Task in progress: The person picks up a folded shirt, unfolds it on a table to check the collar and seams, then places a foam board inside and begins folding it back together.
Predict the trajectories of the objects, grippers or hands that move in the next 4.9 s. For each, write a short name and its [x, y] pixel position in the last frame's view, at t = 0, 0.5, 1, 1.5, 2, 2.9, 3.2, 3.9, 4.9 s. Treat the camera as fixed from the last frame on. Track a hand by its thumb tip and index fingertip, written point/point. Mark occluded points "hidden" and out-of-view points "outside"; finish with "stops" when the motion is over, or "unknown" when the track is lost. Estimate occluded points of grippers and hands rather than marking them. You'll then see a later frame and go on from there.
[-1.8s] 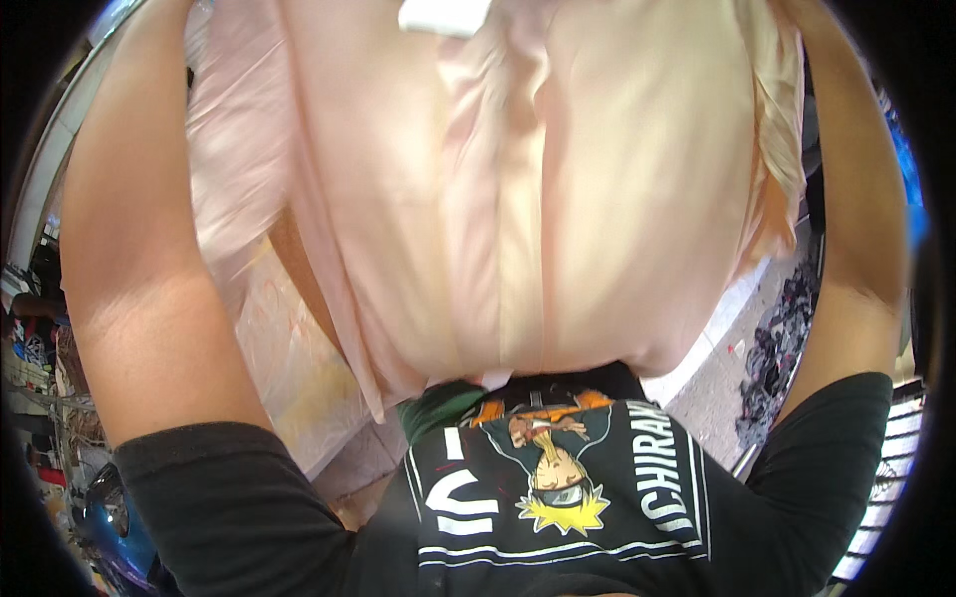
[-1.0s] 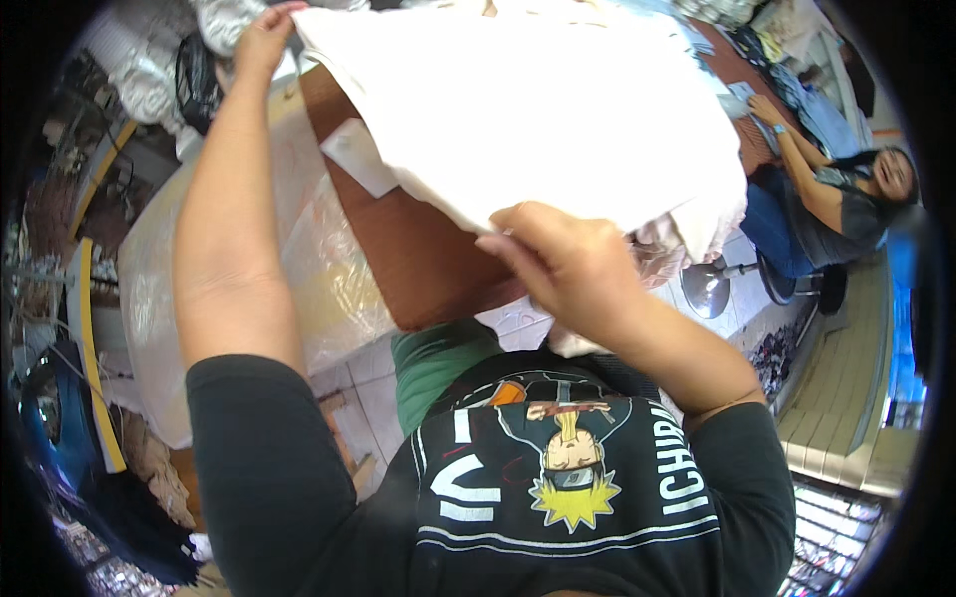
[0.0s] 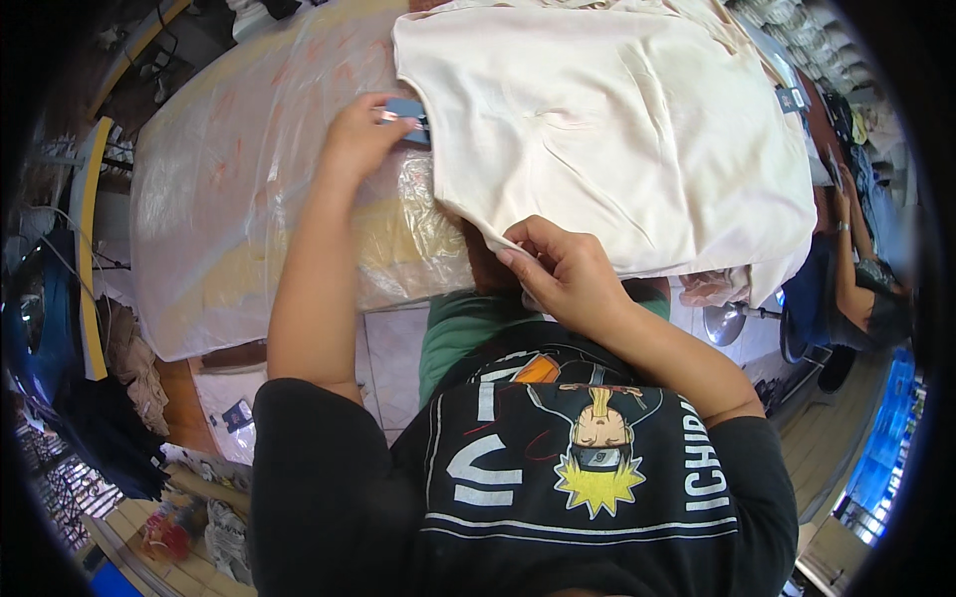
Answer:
pale pink shirt: [597, 142] [602, 144] [596, 147] [599, 154] [602, 142] [576, 130] [591, 121] [604, 111] [585, 120]
left hand: [407, 120]/[384, 100] [336, 97]/[340, 77] [356, 181]/[351, 127] [305, 113]/[303, 94] [448, 20]/[442, 2] [394, 69]/[380, 72] [411, 31]/[409, 39] [465, 59]/[453, 48] [385, 128]/[382, 122]
right hand: [506, 257]/[510, 251] [471, 276]/[476, 262] [475, 279]/[480, 264] [455, 282]/[460, 269] [455, 294]/[457, 280] [452, 291]/[453, 269] [414, 132]/[444, 90] [455, 41]/[459, 56] [433, 182]/[457, 158]

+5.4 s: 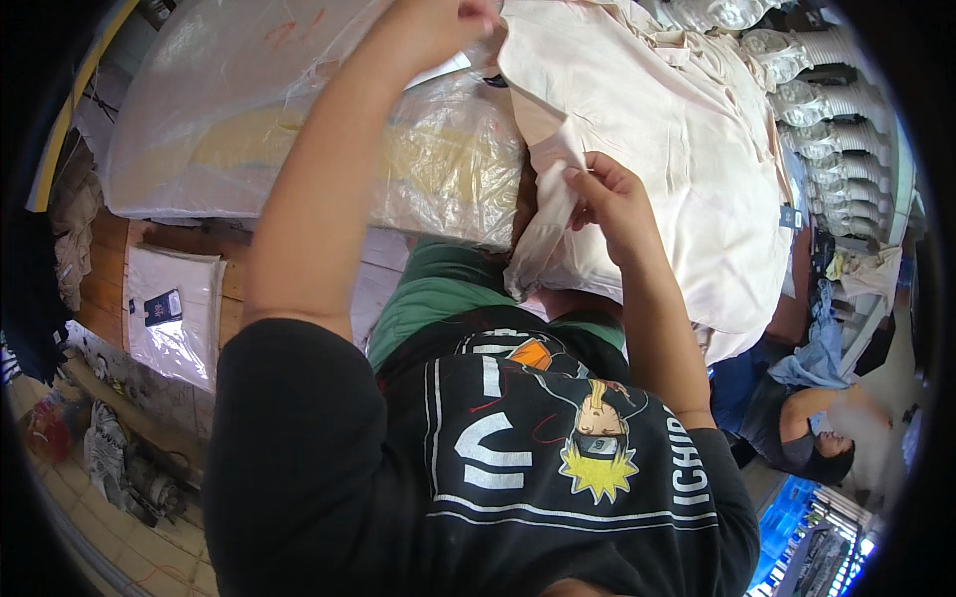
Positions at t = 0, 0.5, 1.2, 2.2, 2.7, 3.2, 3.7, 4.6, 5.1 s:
pale pink shirt: [657, 157] [683, 171] [692, 144] [608, 183] [623, 185] [628, 184] [620, 180] [606, 157] [604, 163]
left hand: [483, 35]/[485, 23] [548, 153]/[553, 132] [558, 101]/[571, 94] [468, 255]/[438, 265] [485, 227]/[466, 228] [449, 27]/[430, 10] outside outside outside
right hand: [566, 169]/[558, 174] [590, 146]/[580, 150] [639, 153]/[630, 153] [526, 313]/[517, 281] [550, 319]/[534, 284] [756, 309]/[762, 314] [770, 170]/[765, 184] [764, 110]/[762, 114] [772, 128]/[774, 129]

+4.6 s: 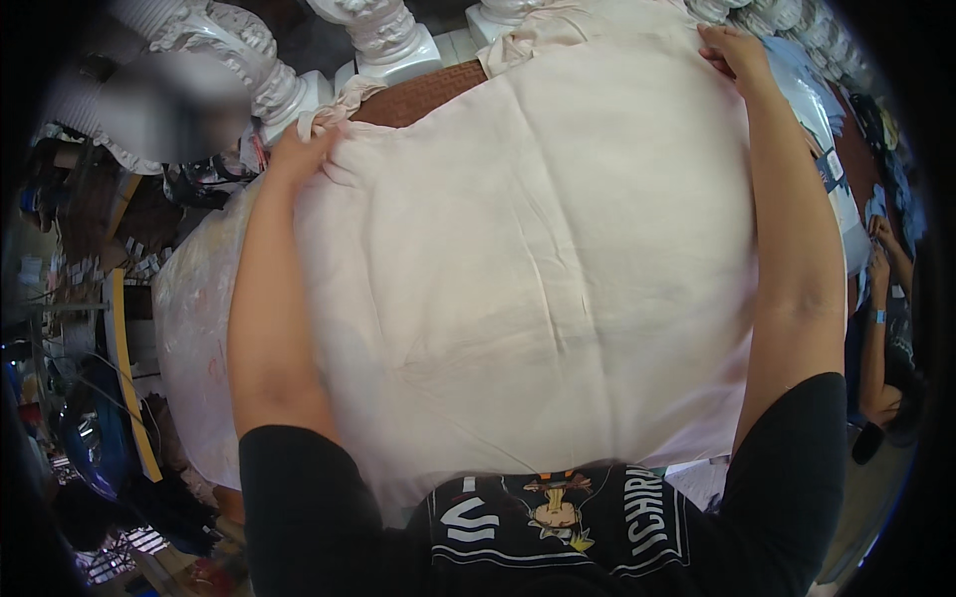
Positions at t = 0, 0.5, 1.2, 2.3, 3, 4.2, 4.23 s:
pale pink shirt: [545, 269] [550, 273] [655, 309] [709, 364] [680, 353] [591, 279] [587, 288]
left hand: [324, 121]/[303, 124] [285, 176]/[267, 175] [603, 99]/[591, 63] [812, 312]/[811, 293] [748, 289]/[752, 242] [600, 140]/[562, 89] [595, 146]/[556, 94]
right hand: [699, 25]/[703, 32] [727, 42]/[729, 41] [841, 282]/[850, 255] [807, 395]/[801, 393] [829, 340]/[850, 308] [684, 113]/[700, 86] [696, 123]/[711, 92]

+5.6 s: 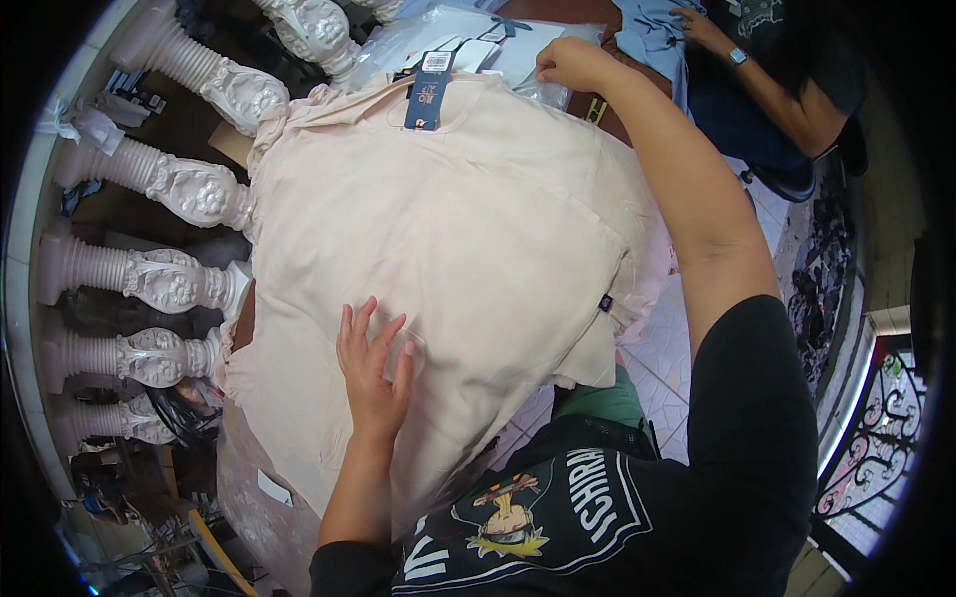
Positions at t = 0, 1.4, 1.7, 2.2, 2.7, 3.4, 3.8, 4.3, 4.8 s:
white foam board: [500, 48] [524, 44] [519, 37] [546, 23] [487, 77] [349, 327] [281, 347] [331, 378] [335, 392]
clear plastic bag: [508, 52] [528, 52] [523, 39] [556, 23] [532, 89] [389, 295] [334, 315] [365, 354] [366, 368]
left hand: [404, 347]/[402, 320] [577, 114]/[549, 88] [577, 114]/[540, 87] [579, 111]/[537, 88] [398, 103]/[420, 87] [358, 354]/[355, 340] [296, 374]/[326, 352] [404, 395]/[410, 393] [403, 406]/[411, 402]
right hand: [542, 80]/[541, 73] [579, 91]/[572, 67] [573, 42]/[570, 35] outside [587, 284]/[575, 275] [511, 383]/[522, 324] [446, 387]/[416, 391] [428, 418]/[407, 407] [433, 425]/[423, 422]

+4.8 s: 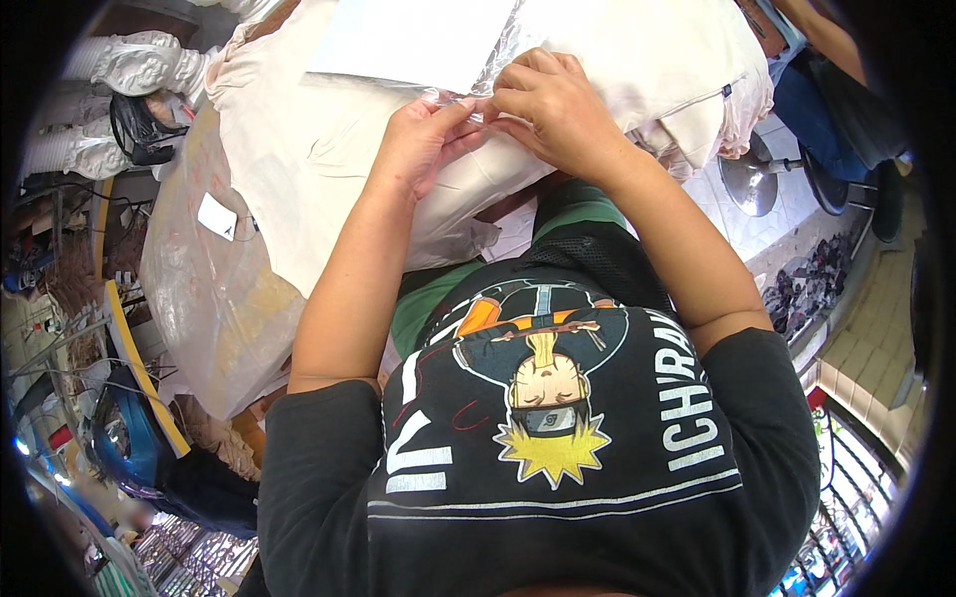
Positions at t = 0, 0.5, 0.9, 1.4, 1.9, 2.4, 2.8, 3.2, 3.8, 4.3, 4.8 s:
white foam board: [415, 33] [415, 36] [417, 48] [400, 51] [407, 58] [404, 59] [400, 63] [400, 62] [402, 72] [400, 81] [389, 88]
clear plastic bag: [445, 45] [446, 49] [454, 75] [434, 81] [441, 91] [439, 88] [436, 93] [440, 93] [454, 106] [439, 102] [414, 98]
left hand: [466, 100]/[473, 103] [453, 110]/[457, 110] [414, 129]/[416, 124] [464, 155]/[417, 98] [489, 108]/[479, 68] [488, 80]/[476, 43] [512, 92]/[497, 54] [511, 89]/[494, 50] [520, 102]/[502, 64] [510, 134]/[507, 121] [521, 94]/[521, 84]
right hand: [503, 124]/[496, 112] [509, 146]/[506, 141] [533, 170]/[521, 157] [471, 104]/[513, 121] [511, 140]/[532, 147] [520, 90]/[570, 111] [577, 117]/[591, 132] [573, 81]/[604, 104] [634, 136]/[639, 156] [561, 145]/[556, 135] [511, 103]/[502, 88]

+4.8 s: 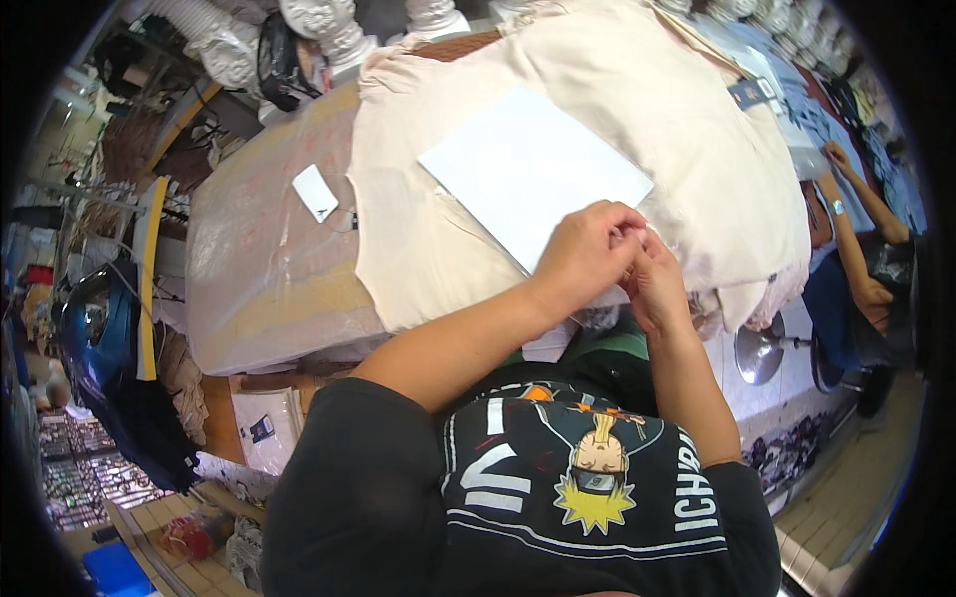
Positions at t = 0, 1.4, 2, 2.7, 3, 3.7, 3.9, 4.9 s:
white foam board: [533, 176] [576, 193] [649, 202] [526, 208] [501, 202] stops
clear plastic bag: [553, 197] [596, 202] [431, 136] [154, 222] [185, 128] [320, 100] [71, 130] [244, 51]
left hand: [638, 236]/[639, 227] [444, 115]/[436, 105] [299, 152]/[306, 151] [155, 253]/[158, 249] [190, 157]/[183, 150] [271, 111]/[261, 100] [123, 115]/[122, 108] [300, 56]/[278, 58]
right hand: [620, 236]/[614, 219] [710, 248]/[702, 219] [745, 249]/[739, 227] [610, 182]/[619, 158] [515, 161]/[514, 125] [432, 229]/[409, 185] [495, 192]/[484, 159] [509, 196]/[504, 172]

